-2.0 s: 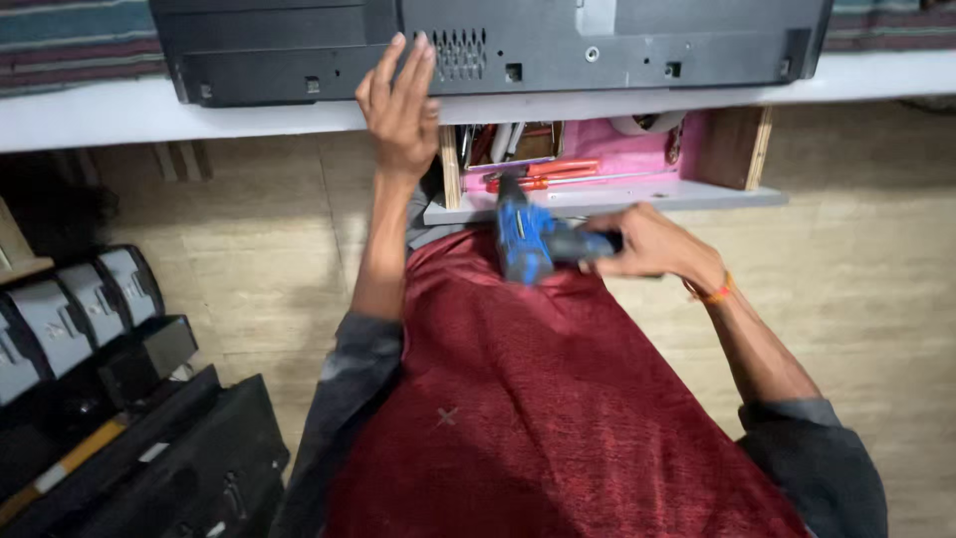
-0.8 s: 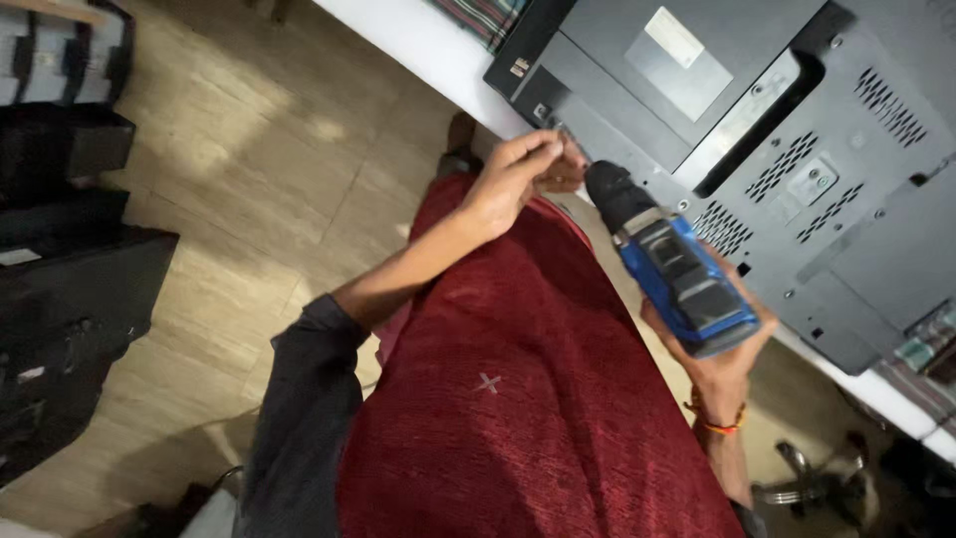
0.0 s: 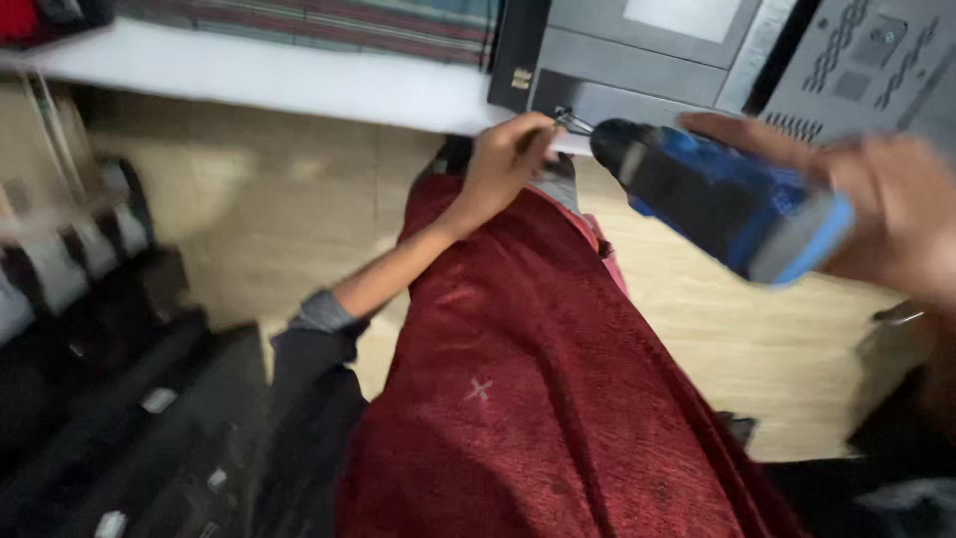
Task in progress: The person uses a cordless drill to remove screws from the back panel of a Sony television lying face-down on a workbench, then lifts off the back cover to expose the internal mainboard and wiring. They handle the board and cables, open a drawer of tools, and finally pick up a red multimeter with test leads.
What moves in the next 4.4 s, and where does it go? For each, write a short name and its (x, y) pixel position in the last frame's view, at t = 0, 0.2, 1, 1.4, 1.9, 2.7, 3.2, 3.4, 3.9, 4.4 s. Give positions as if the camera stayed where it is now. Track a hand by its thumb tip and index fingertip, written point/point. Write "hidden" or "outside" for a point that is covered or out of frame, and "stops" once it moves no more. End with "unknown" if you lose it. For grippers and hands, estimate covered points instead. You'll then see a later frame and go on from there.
blue and black cordless drill: (724, 197) (696, 159) (665, 136) (692, 158) (790, 292) (718, 297) (725, 245) (783, 194) (801, 293) (883, 330)
left hand: (554, 131)/(563, 133) (520, 111)/(528, 110) (594, 160)/(592, 34) (502, 59)/(512, 52) (589, 21)/(614, 29) (607, 154)/(626, 166) (610, 161)/(623, 178) (601, 176)/(610, 194) (605, 114)/(632, 151) (693, 161)/(706, 171)
right hand: (761, 253)/(724, 133) (717, 228)/(681, 89) (693, 218)/(671, 73) (708, 227)/(694, 97) (711, 325)/(786, 263) (666, 317)/(732, 262) (727, 301)/(747, 197) (721, 234)/(761, 120) (731, 315)/(805, 235) (813, 343)/(895, 298)

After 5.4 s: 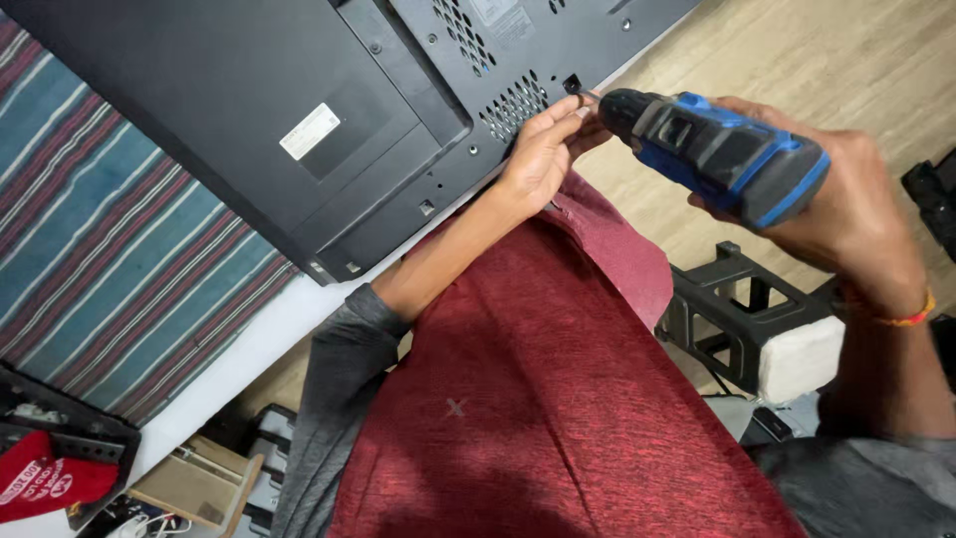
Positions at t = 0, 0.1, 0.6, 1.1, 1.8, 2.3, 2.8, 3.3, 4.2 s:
blue and black cordless drill: (720, 154) (724, 143) (722, 138) (652, 21) (690, 9) (822, 38) outside outside outside
left hand: (579, 114)/(598, 103) (581, 113)/(599, 101) (578, 107)/(598, 96) (533, 104)/(549, 108) (503, 63)/(527, 57) outside (553, 0)/outside outside (685, 18)/(701, 3)
right hand: (695, 203)/(724, 103) (697, 197)/(724, 102) (694, 192)/(725, 97) (681, 90)/(696, 17) (731, 60)/outside (776, 120)/(790, 41) outside outside outside

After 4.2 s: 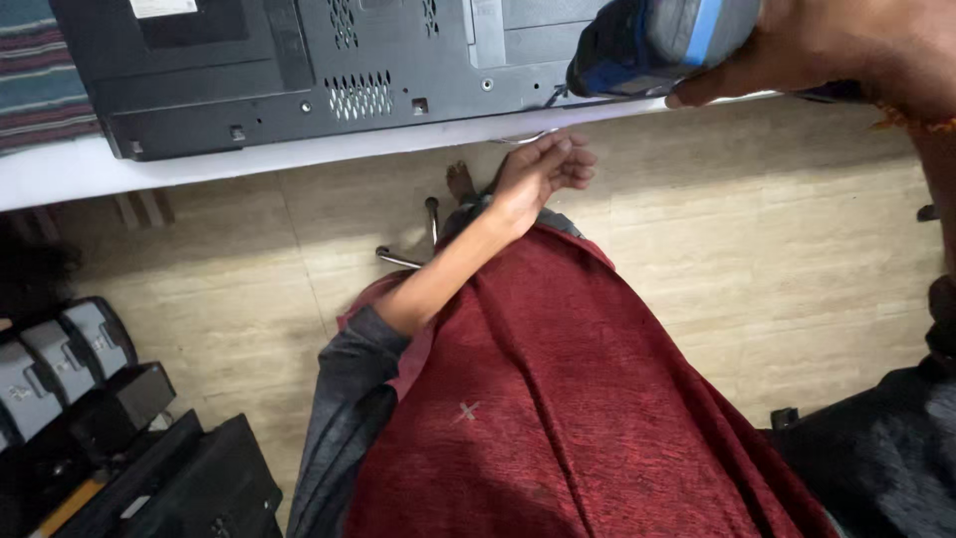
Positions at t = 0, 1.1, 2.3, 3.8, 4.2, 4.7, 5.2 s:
blue and black cordless drill: (657, 42) (867, 85) (783, 31) outside outside outside outside
left hand: (562, 145)/(582, 142) (578, 38)/(593, 27) (631, 116)/(653, 114) outside outside outside outside
right hand: (691, 104)/(697, 35) (814, 165)/(854, 81) (808, 111)/outside (664, 3)/outside (650, 10)/outside outside outside

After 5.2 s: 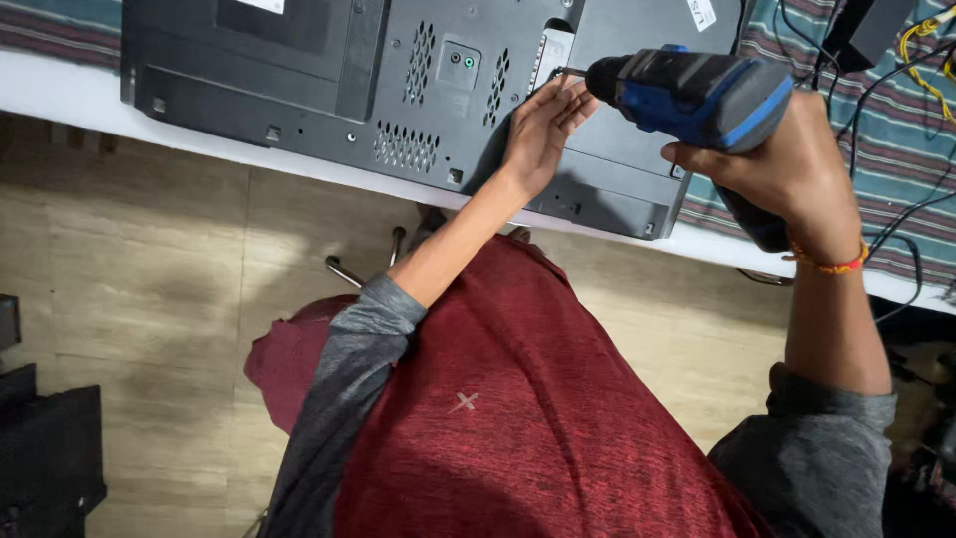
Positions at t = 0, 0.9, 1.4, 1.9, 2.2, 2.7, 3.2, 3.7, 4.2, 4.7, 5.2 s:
blue and black cordless drill: (695, 99) (571, 90) (584, 99) (584, 99) (584, 99) (584, 99) (584, 99) (584, 99) (584, 99) (647, 105) (644, 202)
bunch of small black screws: hidden (500, 97) (494, 105) (494, 104) (496, 102) (492, 105) (492, 104) (488, 107) (496, 100) (448, 122) hidden
left hand: (561, 92)/(576, 79) (501, 68)/(525, 72) (496, 76)/(520, 79) (494, 77)/(516, 81) (493, 77)/(514, 80) (489, 79)/(511, 82) (492, 75)/(515, 78) (485, 80)/(505, 82) (493, 72)/(516, 78) (443, 93)/(469, 94) (515, 131)/(538, 141)
right hand: (668, 158)/(705, 110) (587, 117)/(594, 61) (748, 391)/(719, 414) (766, 329)/(729, 376) (780, 286)/(733, 345) (808, 306)/(753, 389) (797, 239)/(769, 365) (722, 150)/(686, 146) (570, 184)/(619, 94) (627, 167)/(686, 108) (621, 263)/(658, 204)

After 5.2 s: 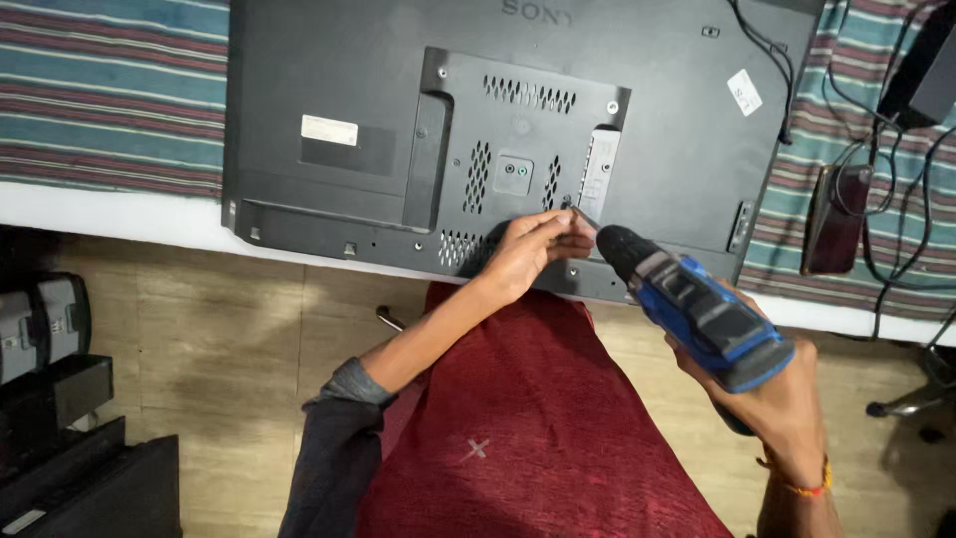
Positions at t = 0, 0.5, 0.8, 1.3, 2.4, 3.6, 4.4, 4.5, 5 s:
blue and black cordless drill: (699, 311) (707, 298) (711, 289) (707, 231) (806, 272) (752, 149) (760, 301) (771, 296) (745, 349)
left hand: (561, 216)/(583, 222) (565, 217)/(586, 221) (568, 216)/(591, 220) (576, 231)/(599, 232) (577, 185)/(599, 191) (602, 215)/(625, 216) (551, 175)/(571, 185) (569, 174)/(574, 181) (622, 150)/(631, 145)
right hand: (677, 351)/(710, 291) (685, 342)/(717, 276) (692, 337)/(725, 275) (730, 287)/(711, 210) (756, 324)/(790, 266) (747, 212)/(774, 156) (729, 329)/(766, 249) (726, 323)/(781, 257) (680, 363)/(734, 353)

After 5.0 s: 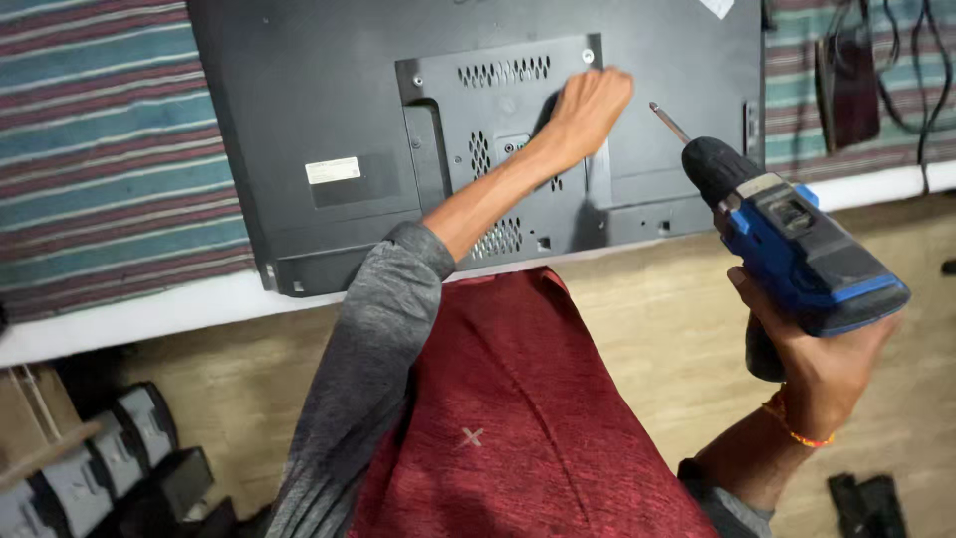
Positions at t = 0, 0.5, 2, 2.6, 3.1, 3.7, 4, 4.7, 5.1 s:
blue and black cordless drill: (795, 247) (719, 258) (605, 158) (593, 122) (629, 171) (563, 157) (554, 155) (554, 164) (548, 164)
left hand: (608, 98)/(616, 89) (529, 105)/(532, 113) (496, 201)/(519, 192) (482, 197)/(502, 187) (453, 166)/(484, 168) (430, 166)/(447, 156) (450, 158)/(468, 142) (447, 164)/(464, 148) (442, 163)/(460, 149)
right hand: (733, 281)/(784, 255) (674, 298)/(715, 253) (640, 201)/(588, 120) (609, 174)/(575, 89) (624, 227)/(596, 157) (554, 210)/(563, 125) (550, 210)/(556, 126) (556, 220)/(553, 136) (554, 216)/(539, 134)

